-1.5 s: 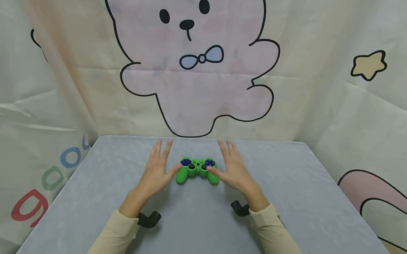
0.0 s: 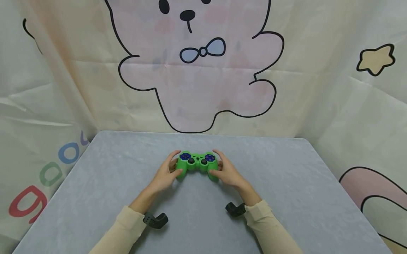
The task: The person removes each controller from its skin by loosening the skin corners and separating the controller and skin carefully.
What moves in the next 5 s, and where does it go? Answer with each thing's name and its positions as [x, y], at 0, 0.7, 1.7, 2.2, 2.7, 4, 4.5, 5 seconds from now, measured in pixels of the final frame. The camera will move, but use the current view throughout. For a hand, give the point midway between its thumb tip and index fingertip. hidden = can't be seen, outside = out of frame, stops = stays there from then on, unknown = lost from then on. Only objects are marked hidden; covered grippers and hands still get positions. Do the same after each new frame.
blue game controller: [198, 160] [198, 152] [199, 155] [195, 165] [197, 170] [193, 190] [198, 179] [200, 170]
green silicone controller skin: [198, 162] [198, 154] [199, 157] [196, 169] [197, 175] [195, 194] [200, 183] [201, 174]
left hand: [183, 160] [181, 152] [180, 149] [182, 154] [183, 166] [174, 197] [176, 183] [174, 172]
right hand: [213, 160] [213, 151] [210, 161] [209, 169] [210, 170] [205, 185] [211, 180] [215, 176]

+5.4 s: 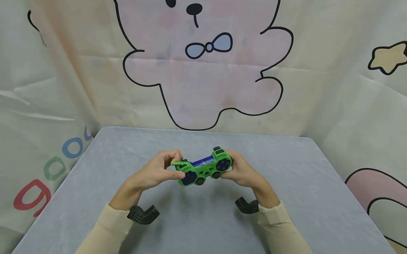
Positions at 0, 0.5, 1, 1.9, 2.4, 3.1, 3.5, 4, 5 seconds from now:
blue game controller: [204, 166] [205, 162] [206, 159] [204, 152] [202, 152] [204, 162] [206, 170] [206, 175] [206, 181]
green silicone controller skin: [205, 169] [205, 165] [206, 163] [203, 154] [201, 155] [203, 164] [205, 172] [205, 177] [205, 183]
left hand: [179, 171] [178, 167] [181, 165] [193, 154] [191, 153] [193, 160] [195, 165] [196, 169] [196, 175]
right hand: [218, 171] [218, 168] [219, 165] [212, 160] [215, 153] [226, 159] [226, 174] [228, 182] [236, 184]

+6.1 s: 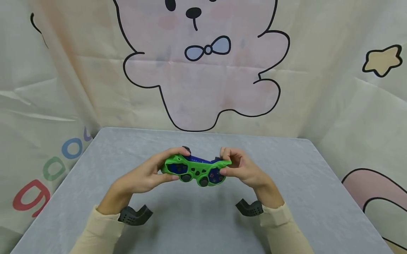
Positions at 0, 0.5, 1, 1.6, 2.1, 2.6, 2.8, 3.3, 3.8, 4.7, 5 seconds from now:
blue game controller: [198, 168] [194, 161] [196, 157] [195, 145] [201, 148] [199, 151] [198, 151] [194, 155] [193, 155] [202, 146] [203, 145]
green silicone controller skin: [197, 171] [193, 163] [196, 159] [195, 149] [201, 151] [199, 153] [197, 154] [194, 158] [194, 161] [202, 154] [202, 148]
left hand: [186, 166] [183, 155] [183, 151] [180, 142] [186, 146] [188, 151] [187, 154] [184, 157] [184, 165] [195, 162] [188, 145]
right hand: [228, 169] [231, 169] [233, 165] [229, 152] [217, 150] [212, 156] [211, 156] [207, 160] [207, 160] [215, 151] [217, 148]

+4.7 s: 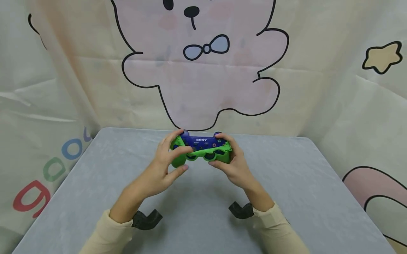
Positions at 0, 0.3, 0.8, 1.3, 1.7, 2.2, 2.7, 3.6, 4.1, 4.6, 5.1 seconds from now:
blue game controller: [201, 146] [202, 145] [205, 145] [207, 142] [206, 147] [202, 148] [206, 145] [200, 149] [192, 155] [195, 151] [211, 136]
green silicone controller skin: [202, 153] [201, 147] [204, 148] [205, 146] [206, 150] [202, 151] [205, 149] [202, 155] [198, 161] [200, 156] [210, 141]
left hand: [194, 161] [187, 145] [177, 142] [173, 146] [177, 140] [175, 146] [177, 141] [195, 162] [194, 163] [208, 168] [189, 151]
right hand: [214, 150] [216, 148] [217, 147] [219, 144] [220, 148] [216, 149] [219, 147] [213, 152] [199, 161] [208, 152] [225, 141]

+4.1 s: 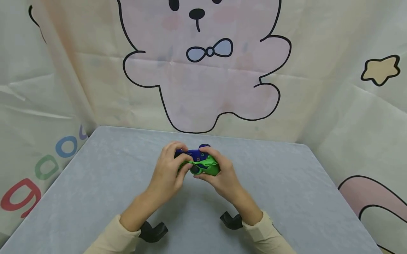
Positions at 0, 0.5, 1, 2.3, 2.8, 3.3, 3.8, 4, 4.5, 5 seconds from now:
blue game controller: [193, 157] [196, 153] [213, 139] [220, 138] [212, 144] [216, 139] [205, 148] stops
green silicone controller skin: [199, 164] [201, 159] [212, 144] [216, 141] [210, 149] [212, 144] [204, 155] stops
left hand: [195, 166] [209, 171] [190, 154] [192, 160] [189, 160] [185, 163] [181, 142] [177, 144] [177, 148] [176, 156]
right hand: [200, 164] [209, 156] [226, 144] [231, 144] [225, 148] [229, 142] [221, 151] stops

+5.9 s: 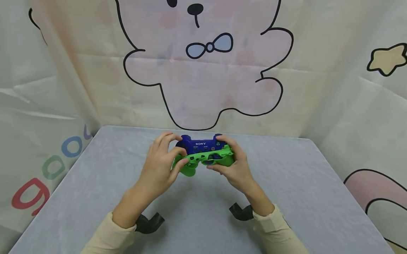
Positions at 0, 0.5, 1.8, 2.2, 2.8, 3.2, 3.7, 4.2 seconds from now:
blue game controller: [201, 150] [203, 148] [198, 146] [202, 148] [195, 144] [195, 142] [195, 142] [197, 144]
green silicone controller skin: [202, 158] [204, 157] [196, 158] [200, 160] [194, 159] [195, 156] [196, 156] [199, 156]
left hand: [189, 160] [193, 161] [189, 151] [194, 155] [186, 147] [185, 146] [185, 146] [189, 148]
right hand: [215, 152] [217, 148] [217, 153] [219, 153] [217, 159] [226, 141] [229, 142] [232, 144]

